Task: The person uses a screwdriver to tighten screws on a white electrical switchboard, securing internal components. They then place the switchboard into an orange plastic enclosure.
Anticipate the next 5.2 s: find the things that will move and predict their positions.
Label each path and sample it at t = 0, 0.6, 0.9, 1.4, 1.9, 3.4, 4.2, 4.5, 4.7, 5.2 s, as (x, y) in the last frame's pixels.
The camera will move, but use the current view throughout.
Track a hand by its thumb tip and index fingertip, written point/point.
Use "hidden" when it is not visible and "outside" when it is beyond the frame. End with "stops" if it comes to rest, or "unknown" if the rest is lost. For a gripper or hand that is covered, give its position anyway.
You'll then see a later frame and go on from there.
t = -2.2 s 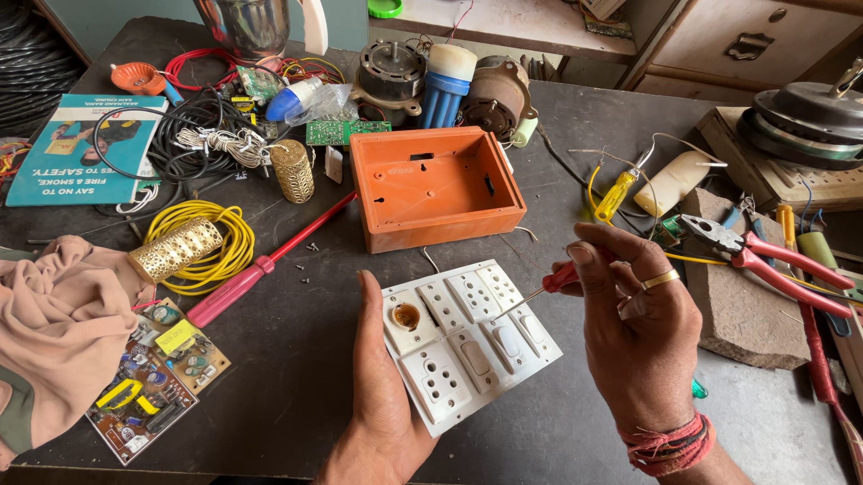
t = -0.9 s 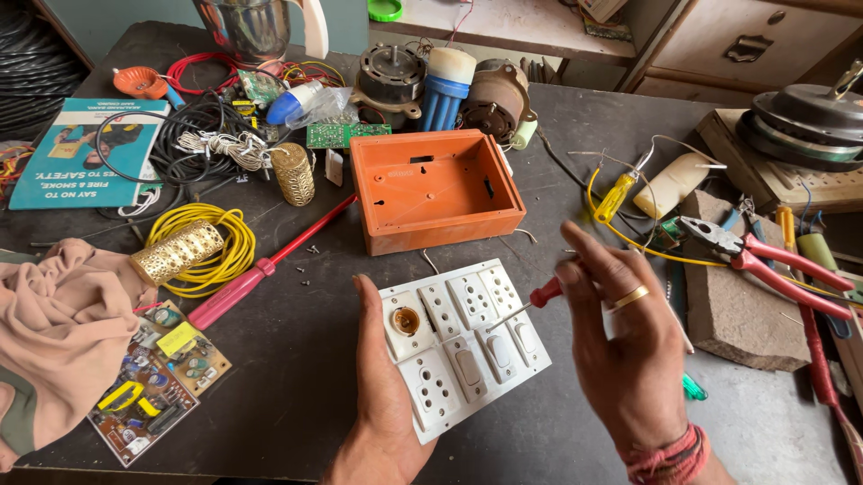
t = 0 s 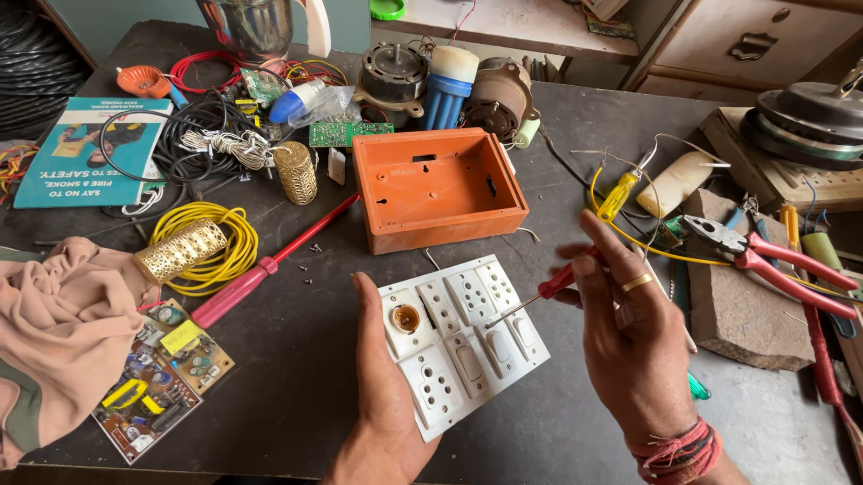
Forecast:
white electrical switchboard: (458, 339) (457, 337) (457, 336) (455, 333) (450, 332) (435, 319) stops
left hand: (354, 277)/(454, 283) (353, 272)/(452, 282) (351, 273)/(453, 277) (348, 275)/(444, 279) (338, 275)/(442, 275) (329, 263)/(420, 261) (328, 259)/(423, 257) (322, 261)/(424, 259) stops
right hand: (580, 265)/(580, 217) (565, 266)/(576, 228) (573, 265)/(586, 230) (577, 265)/(579, 217) (567, 262)/(570, 206) (574, 271)/(565, 234) (570, 288)/(577, 245) (571, 285)/(572, 241) (574, 284)/(574, 229) (574, 282)/(573, 239)

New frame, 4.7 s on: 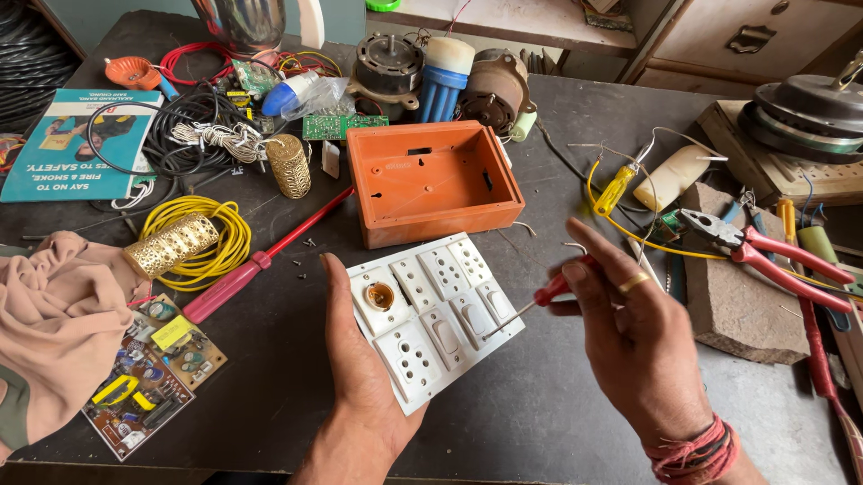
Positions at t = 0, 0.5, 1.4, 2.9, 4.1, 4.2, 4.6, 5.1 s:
small red-handled screwdriver: (546, 295) (549, 300) (546, 296) (551, 302) (546, 297) (546, 298) (548, 302) (569, 271)
left hand: (316, 256)/(418, 256) (315, 258)/(418, 253) (311, 260)/(411, 251) (306, 263)/(408, 253) (307, 262)/(408, 252) (304, 262)/(410, 252) (308, 262)/(410, 252) (292, 262)/(433, 255)
right hand: (572, 280)/(573, 225) (572, 278)/(572, 235) (568, 281)/(577, 221) (562, 287)/(579, 243) (566, 281)/(573, 240) (564, 281)/(572, 244) (557, 289)/(568, 237) (595, 259)/(603, 213)

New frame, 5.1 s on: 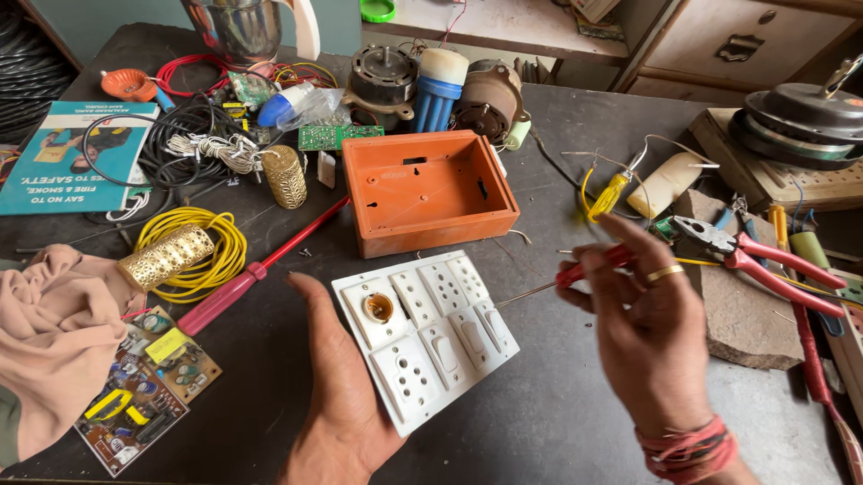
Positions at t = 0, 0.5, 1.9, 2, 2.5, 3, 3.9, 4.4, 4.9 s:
white electrical switchboard: (426, 334) (420, 355) hidden hidden hidden hidden hidden (436, 348) (441, 353)
small red-handled screwdriver: (566, 278) (552, 289) (543, 289) (541, 282) (545, 288) (542, 291) (550, 283) (595, 336) (598, 332)
left hand: (289, 271)/(430, 262) (296, 285)/(430, 291) unknown
right hand: (592, 265)/(599, 219) (568, 280)/(576, 234) (554, 269)/(568, 235) (557, 265)/(576, 213) (555, 265)/(567, 225) (549, 275)/(566, 232) (570, 270)/(586, 214) (609, 321)/(624, 277) (612, 314)/(630, 276)

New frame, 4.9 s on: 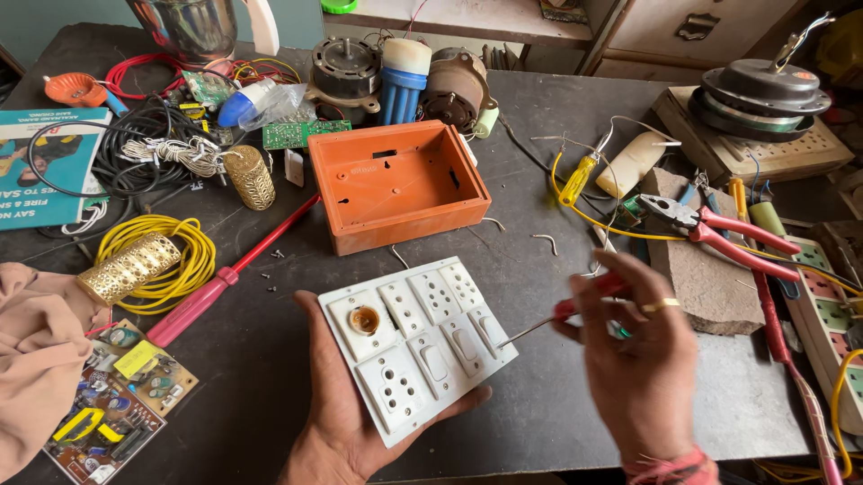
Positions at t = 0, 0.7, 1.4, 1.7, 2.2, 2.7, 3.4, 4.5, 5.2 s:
white electrical switchboard: (415, 342) (419, 339) (425, 343) (418, 348) (425, 363) (434, 372) stops
small red-handled screwdriver: (565, 310) (562, 310) (560, 309) (551, 285) (522, 290) (502, 271) (491, 273) (515, 268) (521, 308)
left hand: (291, 294)/(432, 279) (287, 291)/(433, 280) (312, 283)/(422, 281) (366, 280)/(396, 307) (445, 344)/(399, 273) (461, 354)/(415, 294) stops
right hand: (577, 291)/(592, 253) (571, 295)/(594, 257) (572, 295)/(585, 254) (566, 277)/(579, 232) (532, 286)/(535, 241) (511, 275)/(514, 227) (505, 282)/(501, 219) (528, 259)/(536, 200) (529, 301)/(534, 256)

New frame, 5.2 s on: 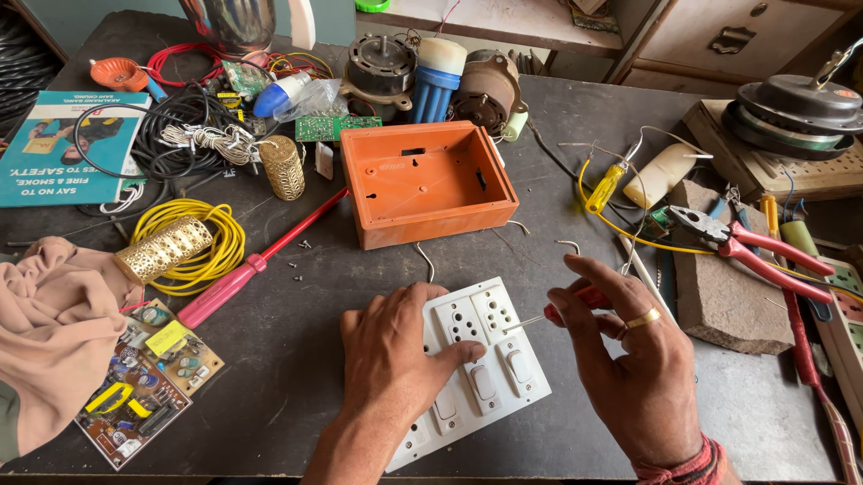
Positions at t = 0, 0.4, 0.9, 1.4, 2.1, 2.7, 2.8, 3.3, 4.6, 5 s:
small red-handled screwdriver: (553, 313) (558, 322) (554, 317) (552, 314) (522, 281) (496, 274) (497, 273) (494, 276) (478, 292) (468, 288)
left hand: (482, 354)/(442, 297) (485, 353)/(444, 293) (486, 353)/(442, 291) (486, 352)/(442, 293) (483, 350)/(443, 294) (487, 351)/(442, 289) (488, 351)/(443, 287) (485, 351)/(441, 289) (439, 324)/(427, 293) (427, 317)/(420, 292)
right hand: (561, 306)/(569, 261) (564, 320)/(575, 274) (575, 319)/(584, 254) (566, 306)/(575, 261) (524, 278)/(548, 216) (494, 276)/(510, 218) (492, 280)/(508, 215) (508, 270)/(509, 208) (491, 306)/(483, 235) (488, 306)/(474, 233)

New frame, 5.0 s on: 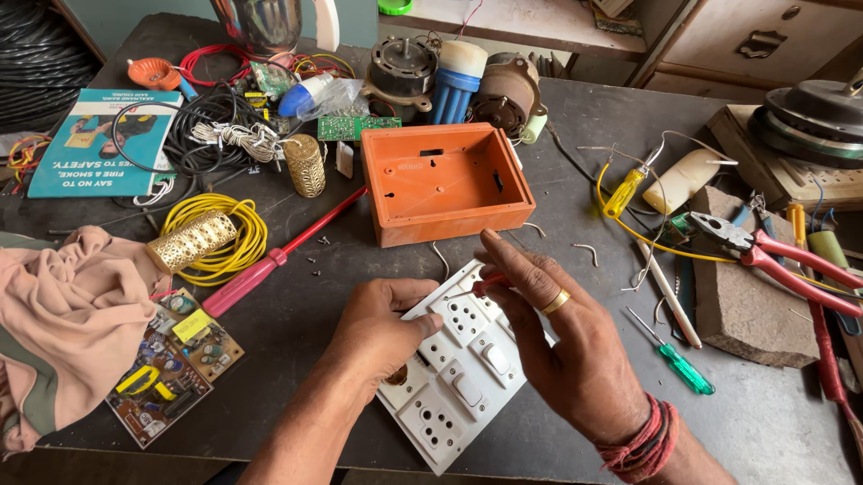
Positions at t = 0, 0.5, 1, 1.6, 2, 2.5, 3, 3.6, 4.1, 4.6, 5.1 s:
white electrical switchboard: (456, 361) (461, 379) (464, 376) (461, 373) (461, 371) (462, 371) (470, 387) (458, 353) stops
small red-handled screwdriver: (481, 288) (492, 289) (494, 293) (494, 294) (496, 294) (494, 292) (490, 301) (512, 301) (509, 306) (505, 309) (504, 313)
left hand: (440, 317)/(434, 293) (451, 336)/(447, 309) (456, 333)/(448, 304) (453, 332)/(445, 303) (452, 330)/(445, 302) (452, 329)/(445, 302) (467, 339)/(463, 311) (459, 333)/(434, 293) stops
right hand: (500, 307)/(488, 235) (502, 293)/(501, 226) (498, 298)/(502, 230) (506, 295)/(504, 238) (508, 297)/(506, 236) (505, 297)/(500, 235) (492, 297)/(485, 257) (516, 294)/(520, 247) (508, 304)/(512, 251) (502, 312)/(507, 258) (509, 314)/(509, 253)

